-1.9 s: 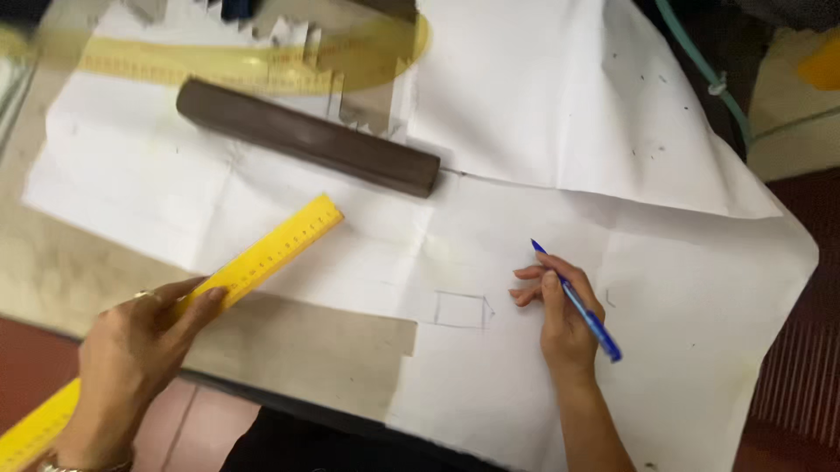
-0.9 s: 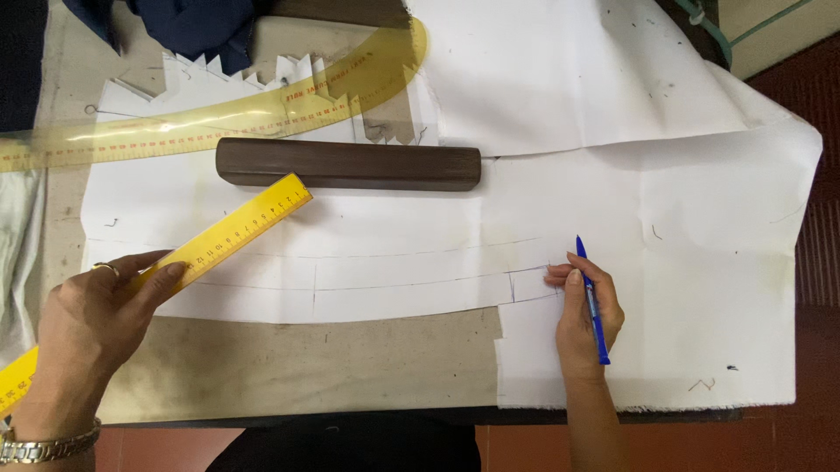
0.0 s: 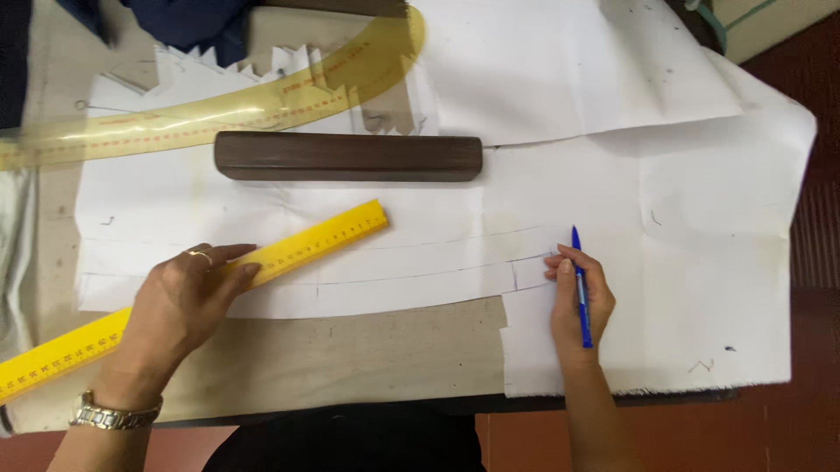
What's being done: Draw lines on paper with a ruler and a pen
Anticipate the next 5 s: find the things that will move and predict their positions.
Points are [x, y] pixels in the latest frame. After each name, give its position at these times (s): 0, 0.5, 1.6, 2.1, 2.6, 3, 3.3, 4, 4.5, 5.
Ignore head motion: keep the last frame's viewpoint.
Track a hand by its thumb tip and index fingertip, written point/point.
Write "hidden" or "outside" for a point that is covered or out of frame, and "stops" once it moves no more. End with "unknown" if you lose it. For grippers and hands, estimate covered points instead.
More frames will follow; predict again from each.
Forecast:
yellow straight ruler: [177, 307] [267, 270] [282, 261] [286, 261] [300, 270] [271, 221] outside [319, 333] [321, 330] [307, 331]
blue ballpoint pen: [580, 287] [594, 287] [598, 283] [564, 287] [554, 288] [570, 275] [391, 335] [503, 321] [500, 316] [510, 336]
left hand: [253, 270]/[252, 250] [378, 257]/[392, 238] [386, 254]/[393, 239] [389, 258]/[391, 243] [338, 283]/[325, 246] [247, 246]/[244, 250] [56, 238]/[51, 239] [103, 322]/[117, 333] [96, 318]/[104, 327] [110, 320]/[109, 331]
right hand: [569, 262]/[561, 249] [585, 261]/[570, 249] [594, 260]/[579, 247] [550, 269]/[533, 252] [535, 268]/[526, 256] [548, 247]/[536, 234] [352, 355]/[348, 286] [485, 363]/[467, 321] [489, 356]/[465, 319] [483, 349]/[459, 317]

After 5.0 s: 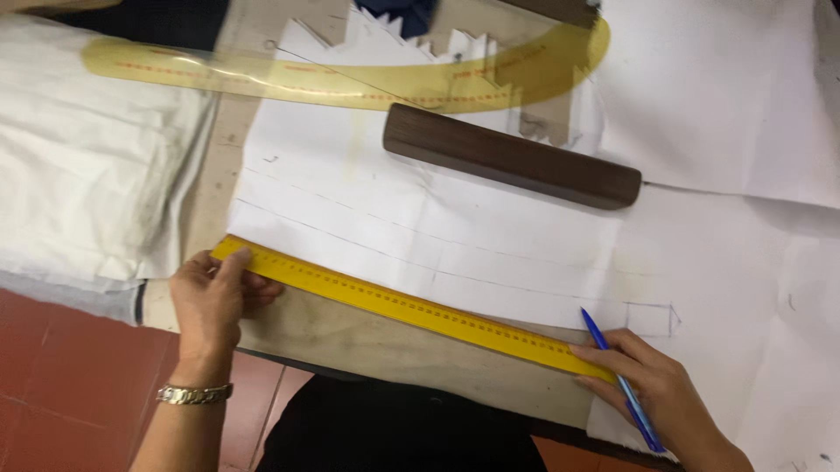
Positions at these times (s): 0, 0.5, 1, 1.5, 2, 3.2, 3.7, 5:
yellow straight ruler: [420, 315] [416, 311] [414, 309] [429, 313] [431, 313] [437, 322] [459, 326] [322, 240]
blue ballpoint pen: [622, 380] [619, 376] [619, 375] [671, 377] [684, 374] [670, 378] [617, 375] hidden
left hand: [249, 252]/[245, 262] [251, 253]/[248, 272] [381, 311]/[379, 289] [417, 324]/[443, 306] [424, 322]/[446, 307] [413, 325]/[454, 312] [447, 324]/[474, 313] [282, 213]/[290, 193]
right hand: [583, 383]/[569, 345] [580, 374]/[569, 345] [579, 371]/[571, 345] [633, 367]/[632, 344] [652, 364]/[645, 350] [627, 370]/[636, 346] [592, 370]/[586, 342] unknown

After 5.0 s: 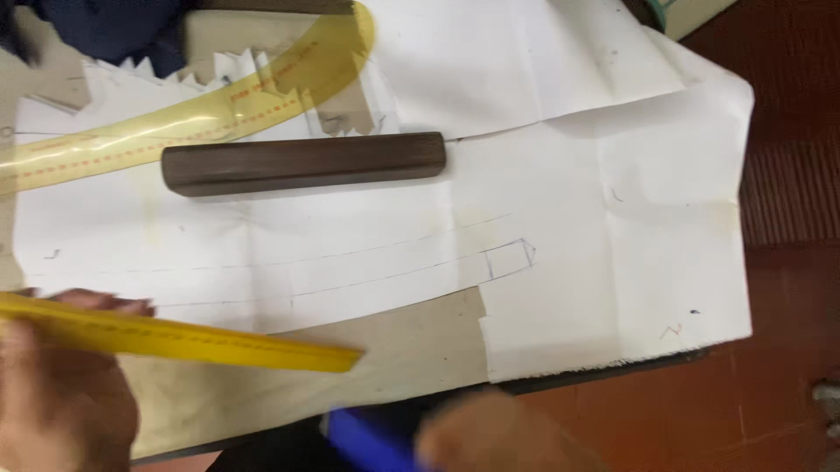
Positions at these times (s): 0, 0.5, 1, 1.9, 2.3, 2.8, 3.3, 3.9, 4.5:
yellow straight ruler: [105, 330] [18, 241] [58, 332] [203, 322] [21, 285] [311, 278] [106, 457] outside outside
blue ballpoint pen: hidden hidden [322, 364] [394, 343] [396, 326] [453, 285] [273, 331] outside outside
left hand: [21, 326]/[39, 298] [27, 319]/[41, 324] outside [262, 335]/[270, 322] [55, 291]/outside [214, 341]/[206, 294] [187, 425]/[150, 378] [43, 404]/[6, 377] [51, 397]/[14, 370]

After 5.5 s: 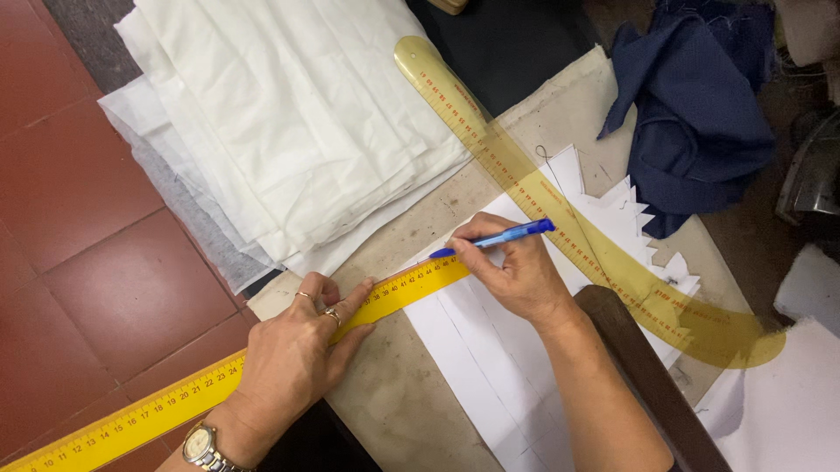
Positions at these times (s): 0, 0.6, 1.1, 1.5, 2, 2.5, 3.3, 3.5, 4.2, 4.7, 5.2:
yellow straight ruler: [230, 378] [223, 374] [299, 446] outside outside outside outside outside outside outside outside
blue ballpoint pen: [493, 240] [557, 295] outside outside outside outside outside outside outside outside outside
left hand: [366, 331]/[369, 283] [359, 359]/[369, 306] outside/[440, 454] outside outside outside outside outside outside outside outside
right hand: [450, 246]/[446, 250] [521, 279]/[508, 260] outside outside outside outside outside outside outside outside outside

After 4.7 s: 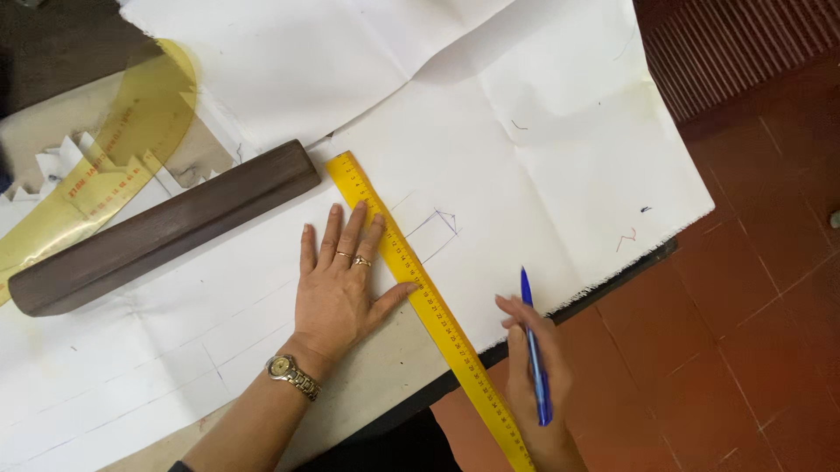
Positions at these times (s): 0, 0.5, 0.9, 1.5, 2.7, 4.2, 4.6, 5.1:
yellow straight ruler: [430, 311] [429, 305] [428, 304] [424, 309] [509, 290] [333, 169] [423, 319] [437, 322]
blue ballpoint pen: [535, 346] [493, 298] [460, 271] [495, 368] [552, 410] [451, 335] [516, 414] [549, 389]
left hand: [414, 286]/[378, 215] [415, 286]/[381, 216] [414, 286]/[379, 215] [407, 285]/[379, 238] [379, 267]/[367, 230] [373, 330]/[348, 258] [383, 279]/[353, 241] [392, 252]/[383, 261]
right hand: [512, 333]/[509, 302] [470, 285]/[456, 266] [437, 266]/[425, 246] [464, 364]/[465, 338] [515, 398]/[534, 375] [410, 331]/[421, 301] [485, 417]/[486, 393] [530, 368]/[523, 353]

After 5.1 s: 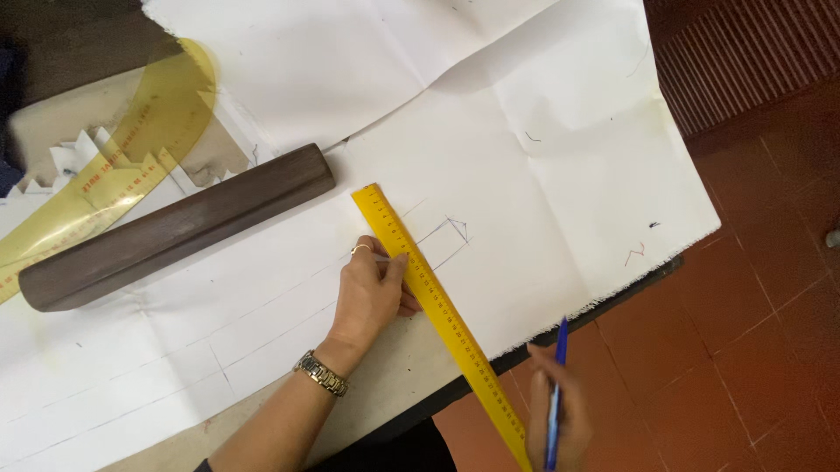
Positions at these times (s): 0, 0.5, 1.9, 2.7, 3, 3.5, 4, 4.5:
yellow straight ruler: [446, 325] [450, 317] [168, 197] [219, 378] [210, 373] [208, 370] stops
blue ballpoint pen: [556, 396] [526, 280] [548, 203] [484, 225] stops
left hand: [404, 253]/[395, 262] [406, 252]/[397, 255] [135, 39]/[153, 69] [293, 321]/[283, 309] [291, 317]/[279, 304] [287, 317]/[276, 306] stops
right hand: [537, 374]/[531, 359] [503, 260]/[488, 245] [523, 191]/[512, 170] [451, 219]/[453, 215] [451, 219]/[453, 216] [451, 221]/[451, 216] stops

